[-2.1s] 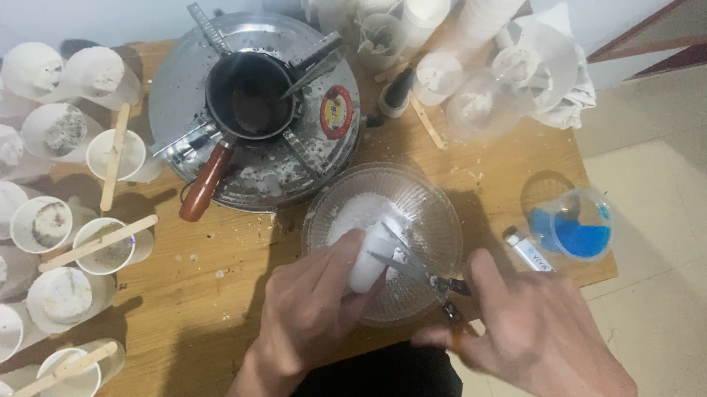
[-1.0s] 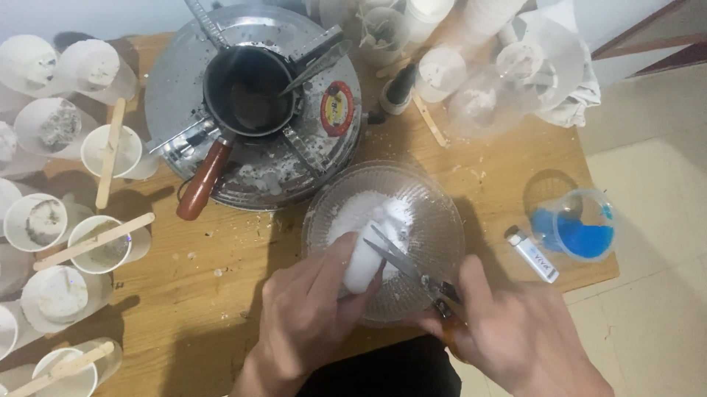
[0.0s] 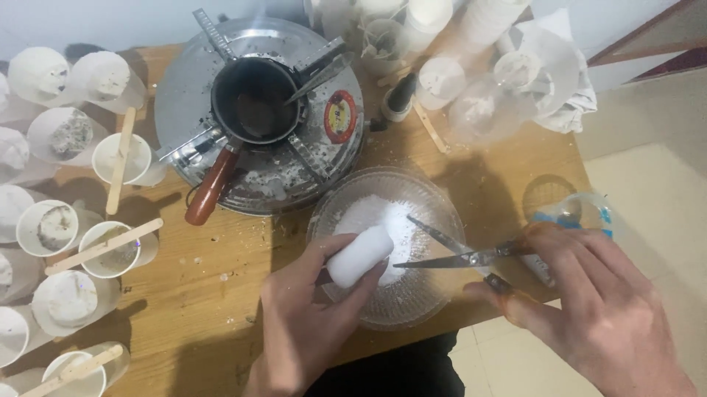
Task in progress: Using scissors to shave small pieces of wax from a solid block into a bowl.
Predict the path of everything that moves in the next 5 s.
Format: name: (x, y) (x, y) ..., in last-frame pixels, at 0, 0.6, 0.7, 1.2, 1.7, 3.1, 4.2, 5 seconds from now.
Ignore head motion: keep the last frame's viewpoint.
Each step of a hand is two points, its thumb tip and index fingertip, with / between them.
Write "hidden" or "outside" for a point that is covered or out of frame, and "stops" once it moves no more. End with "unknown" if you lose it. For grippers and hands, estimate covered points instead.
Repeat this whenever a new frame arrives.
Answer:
orange-handled scissors: (475, 259) (461, 289) (459, 286) (445, 283) (446, 287) (447, 292) (451, 292) (446, 289)
white wax block: (360, 256) (380, 256) (382, 252) (394, 247) (390, 251) (386, 260) (398, 263) (385, 252)
left hand: (379, 269)/(361, 239) (393, 269)/(368, 242) (397, 263)/(373, 238) (411, 273)/(379, 229) (410, 267)/(377, 233) (403, 271)/(375, 244) (404, 288)/(383, 237) (396, 272)/(372, 233)
right hand: (474, 288)/(527, 249) (441, 328)/(491, 286) (434, 334)/(481, 288) (435, 323)/(478, 291) (431, 315)/(476, 300) (429, 313)/(493, 304) (424, 348)/(486, 301) (426, 321)/(497, 304)

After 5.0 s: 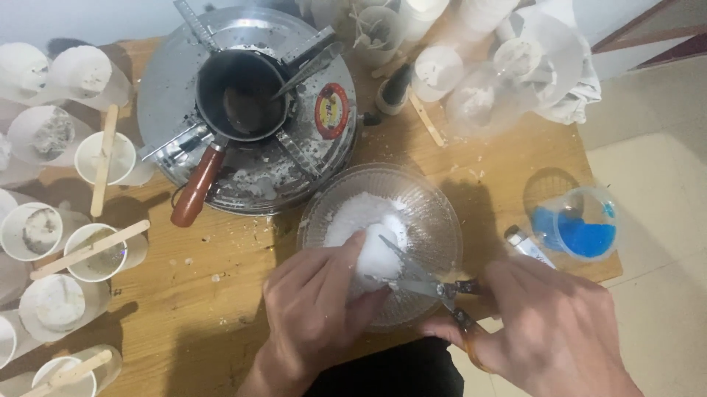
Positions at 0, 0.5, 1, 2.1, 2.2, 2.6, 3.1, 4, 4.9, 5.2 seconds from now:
white wax block: (378, 256) (384, 262) (390, 264) (388, 262) (389, 263) (375, 250) (367, 244) (374, 267) (372, 255) (394, 266)
left hand: (390, 276)/(365, 235) (396, 279)/(371, 237) (398, 294)/(376, 235) (388, 278)/(374, 237) (385, 292)/(374, 237) (383, 275)/(364, 226) (379, 264)/(352, 224) (367, 269)/(363, 235) (379, 266)/(360, 227) (386, 274)/(381, 234)
right hand: (423, 324)/(497, 305) (419, 339)/(480, 291) (419, 342)/(490, 302) (418, 333)/(480, 292) (414, 337)/(482, 295) (419, 315)/(484, 295) (417, 311)/(484, 305) (412, 336)/(465, 288) (417, 321)/(486, 305) (413, 326)/(486, 284)

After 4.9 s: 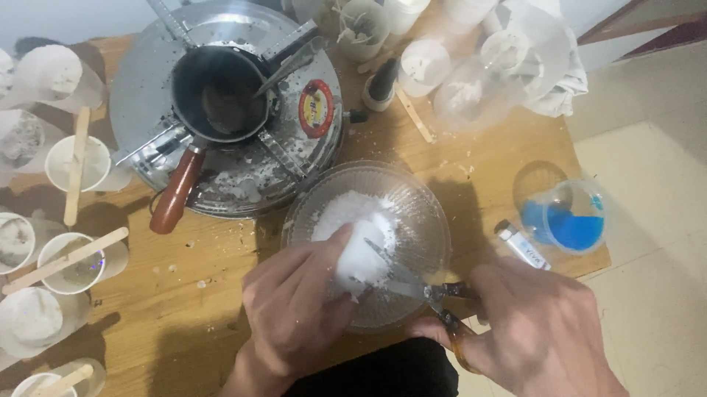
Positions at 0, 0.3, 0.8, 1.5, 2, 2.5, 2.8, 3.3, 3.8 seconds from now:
white wax block: (361, 258) (384, 270) (357, 241) (354, 244) (356, 250) (370, 256) (360, 252) (362, 249) (366, 252)
left hand: (369, 270)/(348, 230) (376, 279)/(370, 236) (366, 251)/(343, 222) (369, 256)/(342, 225) (354, 256)/(343, 226) (361, 280)/(356, 230) (364, 249)/(351, 231) (363, 269)/(346, 225) (368, 263)/(349, 227)
right hand: (410, 322)/(479, 304) (406, 327)/(479, 282) (411, 300)/(477, 305) (410, 305)/(475, 305) (407, 319)/(471, 309) (407, 325)/(472, 294) (409, 320)/(477, 299) (410, 319)/(474, 312) (410, 321)/(471, 306)

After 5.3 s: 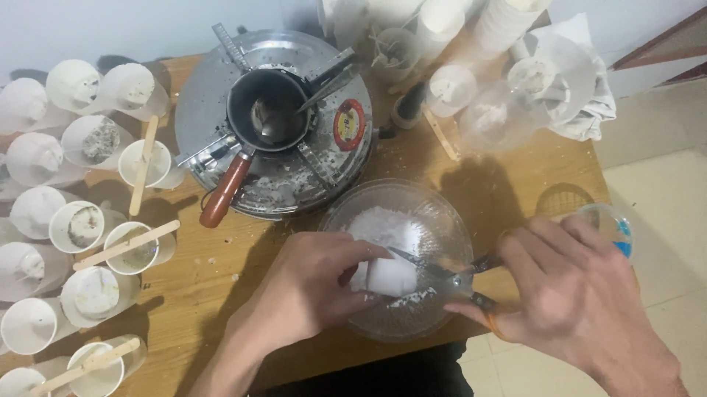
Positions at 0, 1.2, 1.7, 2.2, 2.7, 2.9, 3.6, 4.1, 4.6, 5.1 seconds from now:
orange-handled scissors: (458, 280) (467, 279) (470, 282) (469, 277) (463, 281) (458, 282) (459, 282) (449, 292) (448, 292) (445, 297)
white wax block: (384, 276) (393, 267) (392, 265) (394, 262) (390, 267) (389, 267) (387, 261) (387, 268) (384, 263) (389, 269)
left hand: (382, 295)/(390, 262) (410, 294)/(405, 249) (405, 290)/(403, 245) (408, 290)/(405, 242) (406, 290)/(400, 249) (406, 290)/(402, 250) (408, 285)/(397, 241) (388, 280)/(380, 247) (395, 275)/(379, 247) (379, 274)/(378, 249)
right hand: (442, 302)/(507, 269) (453, 294)/(533, 293) (447, 309)/(528, 290) (441, 309)/(534, 294) (445, 306)/(522, 304) (437, 317)/(513, 288) (445, 318)/(513, 314) (428, 334)/(491, 315) (435, 325)/(487, 324) (438, 325)/(490, 329)

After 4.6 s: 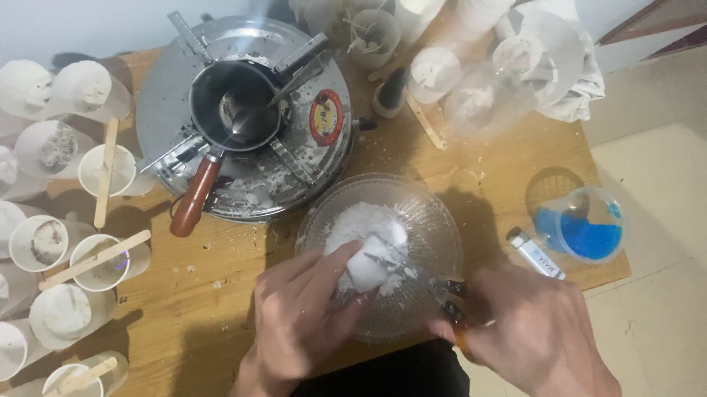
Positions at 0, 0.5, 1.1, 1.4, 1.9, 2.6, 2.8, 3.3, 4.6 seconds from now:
orange-handled scissors: (437, 288) (434, 293) (429, 290) (434, 288) (429, 291) (431, 287) (429, 281) (457, 285) (466, 285)
white wax block: (367, 266) (373, 271) (365, 267) (362, 266) (363, 265) (373, 266) (376, 264) (346, 258) (364, 237)
left hand: (379, 277)/(360, 249) (363, 276)/(360, 250) (375, 275)/(354, 244) (361, 275)/(349, 244) (366, 274)/(351, 244) (366, 274)/(360, 240) (373, 266)/(362, 241) (339, 267)/(333, 237) (396, 262)/(351, 214)
right hand: (425, 322)/(478, 318) (429, 322)/(482, 323) (418, 319)/(465, 314) (423, 330)/(478, 320) (418, 325)/(469, 323) (423, 315)/(465, 307) (415, 320)/(475, 314) (453, 298)/(516, 302) (457, 340)/(488, 345)

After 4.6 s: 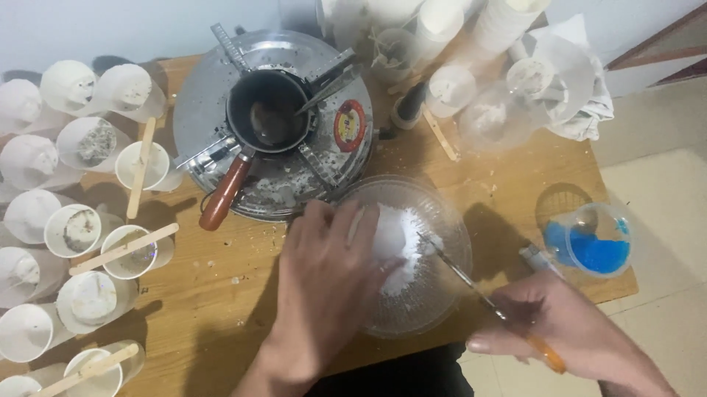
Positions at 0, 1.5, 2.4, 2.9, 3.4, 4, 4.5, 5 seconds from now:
orange-handled scissors: (477, 291) (471, 323) (474, 324) (478, 322) (478, 314) (473, 309) (475, 306) (466, 309)
white wax block: (383, 237) (386, 276) (384, 281) (390, 287) (388, 277) (385, 264) (390, 228) (391, 255)
left hand: (413, 262)/(372, 215) (420, 293)/(420, 274) (410, 293)/(411, 278) (413, 306)/(416, 279) (416, 289)/(423, 272) (420, 274)/(421, 266) (388, 222)/(392, 214) (394, 258)/(389, 243)
right hand: (467, 344)/(498, 351) (464, 371)/(521, 353) (478, 385)/(527, 344) (479, 378)/(536, 335) (473, 362)/(525, 339) (471, 361)/(533, 334) (468, 356)/(507, 344) (443, 346)/(455, 342)

